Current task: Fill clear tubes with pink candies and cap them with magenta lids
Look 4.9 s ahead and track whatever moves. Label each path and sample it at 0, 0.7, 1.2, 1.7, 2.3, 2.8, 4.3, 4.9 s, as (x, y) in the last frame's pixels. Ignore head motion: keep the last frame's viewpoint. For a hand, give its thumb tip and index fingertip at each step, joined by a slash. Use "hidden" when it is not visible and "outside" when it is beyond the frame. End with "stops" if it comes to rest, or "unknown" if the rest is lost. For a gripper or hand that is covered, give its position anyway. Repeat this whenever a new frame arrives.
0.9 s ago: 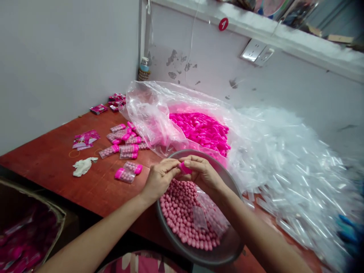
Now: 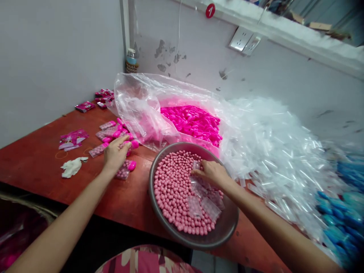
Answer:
clear candy tube: (127, 147) (137, 154) stops
magenta lid: (135, 144) (142, 149) stops
clear candy tube: (196, 168) (182, 163) (180, 161) (185, 166) (187, 175) (182, 172) (187, 157) (188, 158)
left hand: (130, 141)/(131, 135) (174, 159)/(180, 152) (181, 163)/(185, 155) (185, 171)/(191, 154) (187, 178)/(193, 158) (182, 173)/(190, 155) (185, 158)/(192, 155) (186, 158)/(192, 153)
right hand: (195, 169)/(203, 169) (184, 166)/(181, 170) (183, 169)/(182, 164) (193, 174)/(184, 166) (193, 185)/(192, 181) (191, 179)/(186, 175) (209, 135)/(209, 127) (211, 152)/(207, 145)

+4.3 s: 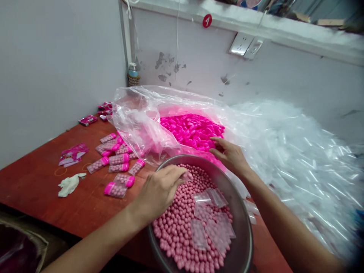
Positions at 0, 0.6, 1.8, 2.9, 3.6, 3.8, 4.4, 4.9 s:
clear candy tube: (185, 178) (182, 175) (175, 182) (174, 186) (176, 184) (175, 187) (151, 174) (132, 165)
magenta lid: hidden (208, 169) (179, 174) (179, 180) (180, 179) (179, 181) (150, 176) (128, 172)
left hand: (183, 180)/(191, 174) (184, 178)/(190, 173) (174, 179)/(178, 169) (171, 188)/(179, 181) (170, 188)/(178, 178) (170, 187)/(177, 177) (169, 178)/(172, 165) (193, 203)/(200, 201)
right hand: (211, 148)/(211, 139) (212, 171)/(207, 162) (200, 189)/(191, 171) (176, 182)/(170, 184) (182, 170)/(167, 188) (178, 175)/(169, 185) (202, 198)/(197, 196) (197, 209)/(195, 201)

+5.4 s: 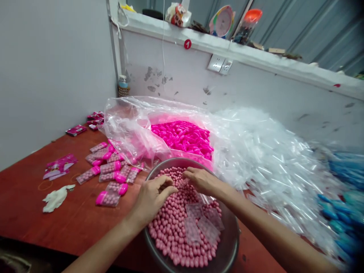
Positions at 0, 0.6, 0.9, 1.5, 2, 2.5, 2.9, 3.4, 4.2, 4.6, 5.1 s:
clear candy tube: (185, 180) (174, 187) (176, 183) (174, 189) (172, 187) (170, 186) (169, 180) (171, 192) (170, 189) (172, 195) (170, 195)
magenta lid: hidden hidden hidden hidden hidden hidden (172, 171) (176, 188) (174, 183) (177, 189) (174, 188)
left hand: (175, 187)/(176, 188) (169, 187)/(169, 174) (173, 186)/(180, 178) (177, 188)/(180, 186) (170, 187)/(175, 180) (169, 185)/(173, 178) (166, 182)/(172, 174) (169, 191)/(175, 187) (169, 189)/(176, 182) (171, 193)/(177, 184) (167, 194)/(173, 192)
right hand: (190, 182)/(183, 184) (177, 191)/(174, 187) (178, 192)/(172, 182) (190, 156)/(187, 155) (183, 125)/(182, 123) (173, 123)/(170, 124) (173, 174)/(167, 167) (176, 193)/(170, 188) (191, 183)/(182, 176) (176, 186)/(166, 185) (170, 183)/(164, 186)

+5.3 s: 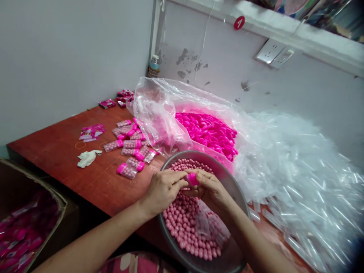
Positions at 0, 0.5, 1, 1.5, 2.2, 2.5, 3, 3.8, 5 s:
clear candy tube: (187, 184) (183, 174) (168, 171) (154, 168) stops
magenta lid: (192, 179) (188, 168) (173, 164) (160, 162) stops
clear candy tube: hidden hidden (205, 202) (208, 179) (183, 185) (194, 172) (200, 179) (192, 173) (186, 170)
left hand: (187, 181)/(193, 179) (184, 172)/(188, 165) (178, 161)/(181, 154) (202, 183)/(202, 185) (175, 163)/(179, 159) (194, 179)/(197, 171) (196, 182)/(206, 179) (192, 174)/(194, 170) (190, 169)/(191, 163)
right hand: (195, 175)/(186, 170) (197, 166)/(186, 162) (207, 204)/(202, 202) (209, 178)/(203, 176) (183, 188)/(183, 187) (197, 181)/(194, 174) (208, 185)/(201, 177) (218, 133)/(215, 132) (203, 173)/(198, 162)

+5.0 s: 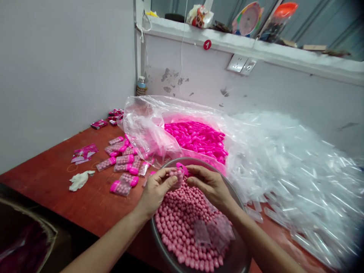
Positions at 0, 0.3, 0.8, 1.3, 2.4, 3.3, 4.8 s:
clear candy tube: (176, 178) (178, 179) (182, 184) (180, 190) (181, 179) (141, 168) (141, 168)
magenta lid: (183, 169) (186, 177) (188, 179) (186, 186) (186, 173) (147, 162) (147, 162)
clear candy tube: hidden hidden hidden hidden hidden (209, 201) (188, 184)
left hand: (178, 176)/(179, 170) (178, 178)/(180, 173) (183, 184)/(190, 180) (180, 186)/(187, 179) (177, 176)/(181, 166) (193, 201)/(197, 194) (187, 188)/(192, 186)
right hand: (190, 179)/(186, 168) (189, 183)/(184, 170) (193, 182)/(183, 174) (188, 189)/(179, 180) (196, 172)/(187, 168) (212, 204)/(209, 200) (192, 194)/(192, 184)

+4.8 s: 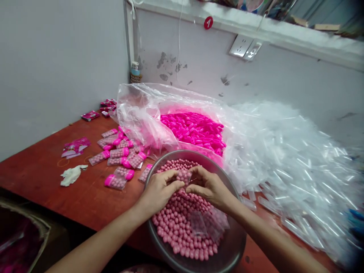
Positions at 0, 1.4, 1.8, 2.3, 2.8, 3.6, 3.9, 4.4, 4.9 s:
clear candy tube: (184, 177) (177, 175) (173, 169) (176, 177) (175, 182) (178, 181) (178, 186) (161, 163) (141, 171)
magenta lid: hidden hidden (195, 137) (182, 171) (181, 178) (184, 176) (183, 180) (167, 156) (147, 167)
left hand: (183, 181)/(188, 179) (176, 173)/(180, 170) (173, 167)/(178, 163) (178, 179)/(183, 170) (177, 182)/(183, 178) (177, 178)/(183, 169) (179, 181)/(185, 173) (161, 163)/(162, 153) (143, 170)/(142, 166)
right hand: (187, 188)/(188, 177) (200, 120)/(198, 121) (191, 134)/(185, 131) (185, 173)/(179, 161) (184, 183)/(179, 175) (198, 174)/(192, 167) (184, 178)/(173, 177) (186, 175)/(176, 170) (199, 225)/(193, 224)

